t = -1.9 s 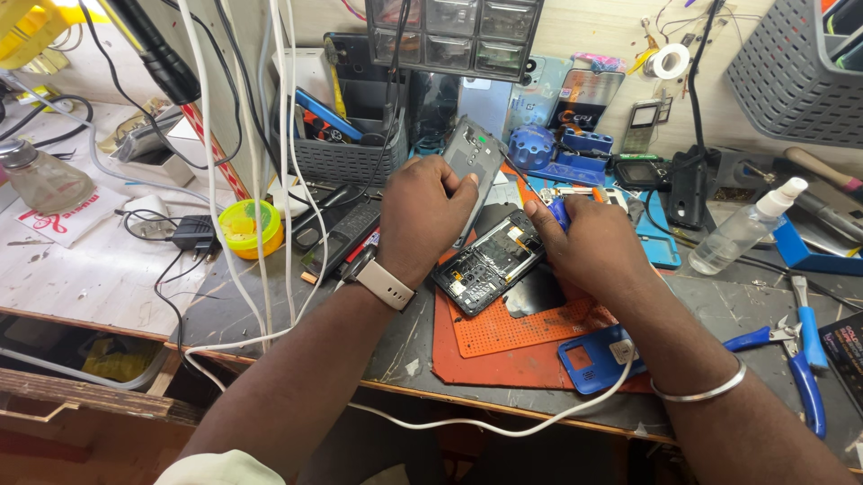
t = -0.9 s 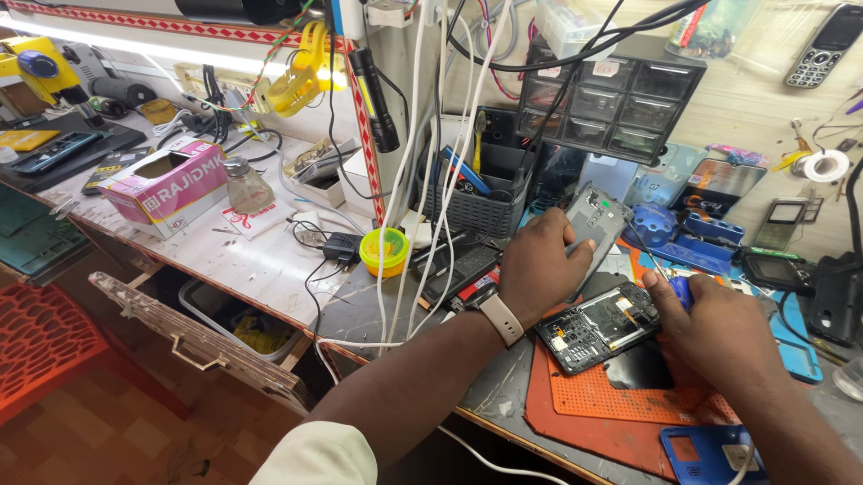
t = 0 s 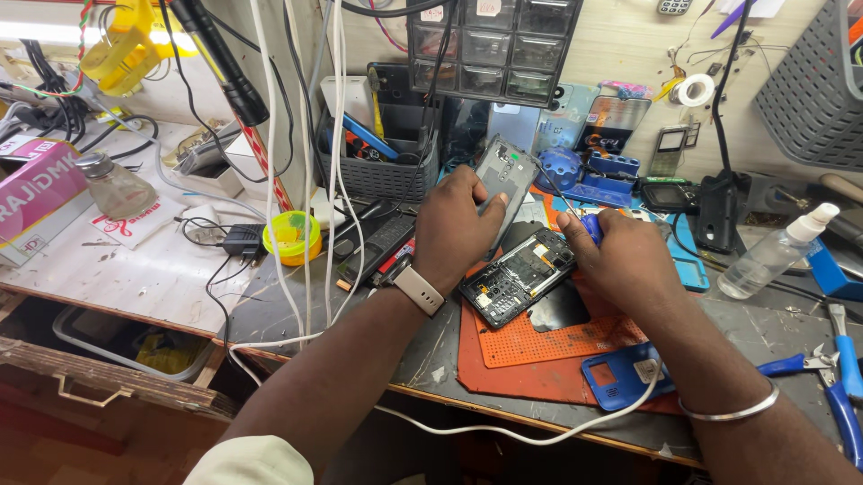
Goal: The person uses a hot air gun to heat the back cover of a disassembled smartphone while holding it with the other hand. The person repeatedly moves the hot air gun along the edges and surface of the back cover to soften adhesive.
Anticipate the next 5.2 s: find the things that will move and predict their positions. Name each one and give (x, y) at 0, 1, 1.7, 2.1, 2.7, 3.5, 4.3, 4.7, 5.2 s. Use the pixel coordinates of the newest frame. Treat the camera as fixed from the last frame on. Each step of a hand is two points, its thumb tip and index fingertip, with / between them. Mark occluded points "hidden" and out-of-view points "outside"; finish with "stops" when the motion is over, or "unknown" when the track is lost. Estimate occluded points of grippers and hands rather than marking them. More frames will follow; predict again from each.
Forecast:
grey phone back cover: (500, 185) (505, 183) (488, 177) (500, 182) (503, 190) (506, 197) (508, 201) (513, 209) (513, 206)
left hand: (505, 198)/(479, 201) (510, 198)/(482, 200) (481, 188)/(450, 141) (480, 191)/(477, 174) (484, 197)/(476, 173) (485, 201)/(485, 188) (489, 203)/(485, 193) (495, 207)/(494, 189) (491, 207)/(490, 195)
right hand: (562, 220)/(599, 238) (562, 220)/(599, 240) (568, 212)/(604, 238) (572, 224)/(596, 238) (572, 236)/(595, 231) (570, 226)/(595, 239) (567, 240)/(591, 239) (568, 225)/(592, 242) (569, 225)/(593, 244)

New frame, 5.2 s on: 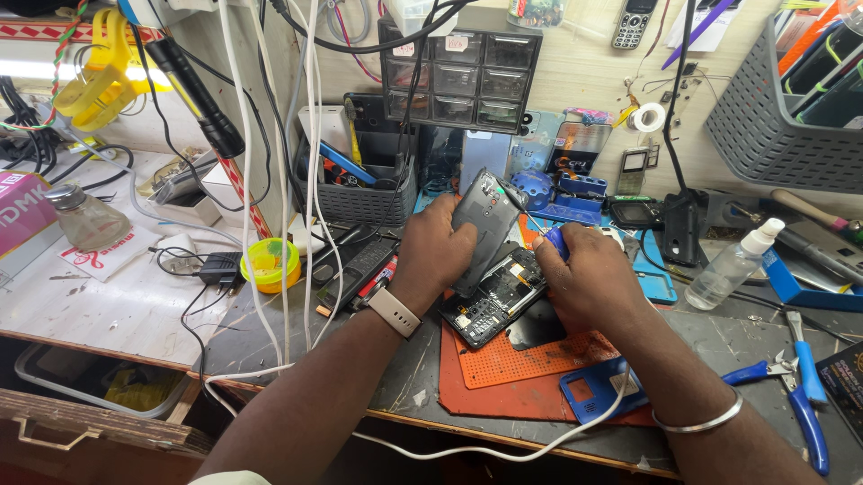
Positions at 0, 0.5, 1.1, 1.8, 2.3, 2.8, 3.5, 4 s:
grey phone back cover: (485, 226) (481, 220) (482, 221) (475, 226) (450, 199) (433, 199) (436, 199) (442, 199)
left hand: (463, 228)/(464, 216) (465, 222)/(462, 209) (466, 225)/(460, 208) (458, 217)/(456, 209) (484, 226)/(422, 202) (422, 218)/(432, 165) (422, 225)/(435, 166) (425, 228)/(440, 168)
right hand: (538, 243)/(562, 261) (534, 246)/(561, 253) (536, 240)/(562, 258) (545, 245)/(572, 257) (548, 250)/(570, 249) (541, 262)/(560, 260) stops

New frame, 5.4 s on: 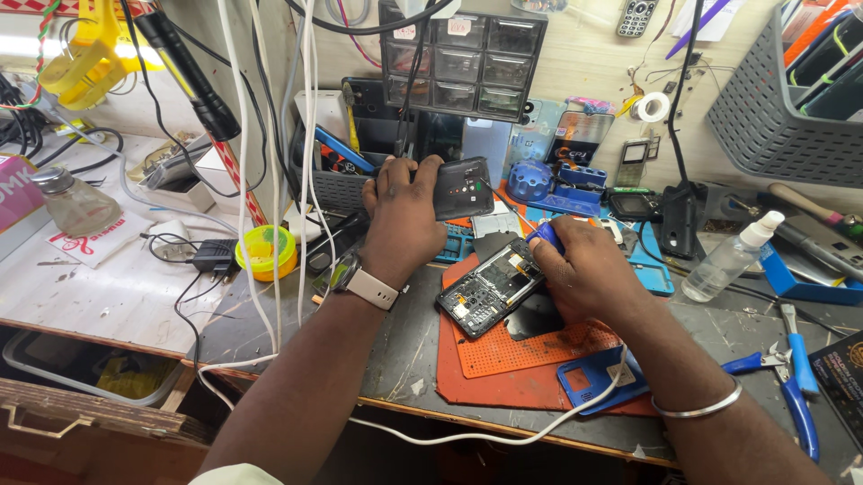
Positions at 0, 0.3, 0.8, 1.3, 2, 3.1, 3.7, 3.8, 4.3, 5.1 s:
grey phone back cover: (444, 190) (446, 192) (448, 192) (446, 191) (451, 199) (494, 227) (459, 164) (420, 144) (397, 138) (397, 139)
blue corded heating tool with metal tip: (547, 237) (546, 238) (578, 219) (548, 239) (548, 236) (569, 244) (553, 246) (544, 253) (522, 244) (523, 242)
left hand: (431, 226)/(434, 160) (433, 229)/(439, 162) (434, 230)/(443, 163) (432, 227)/(437, 161) (434, 234)/(448, 170) (482, 251)/(511, 175) (487, 194)/(491, 205) (451, 173)/(457, 189) (429, 160)/(433, 185) (430, 158)/(439, 176)
right hand: (535, 242)/(551, 248) (533, 241)/(550, 247) (564, 221)/(585, 227) (535, 243)/(553, 249) (535, 238)/(553, 247) (535, 245)/(540, 221) (549, 219)/(538, 211) (536, 228)/(522, 225) (509, 247)/(515, 235) (510, 245)/(515, 236)

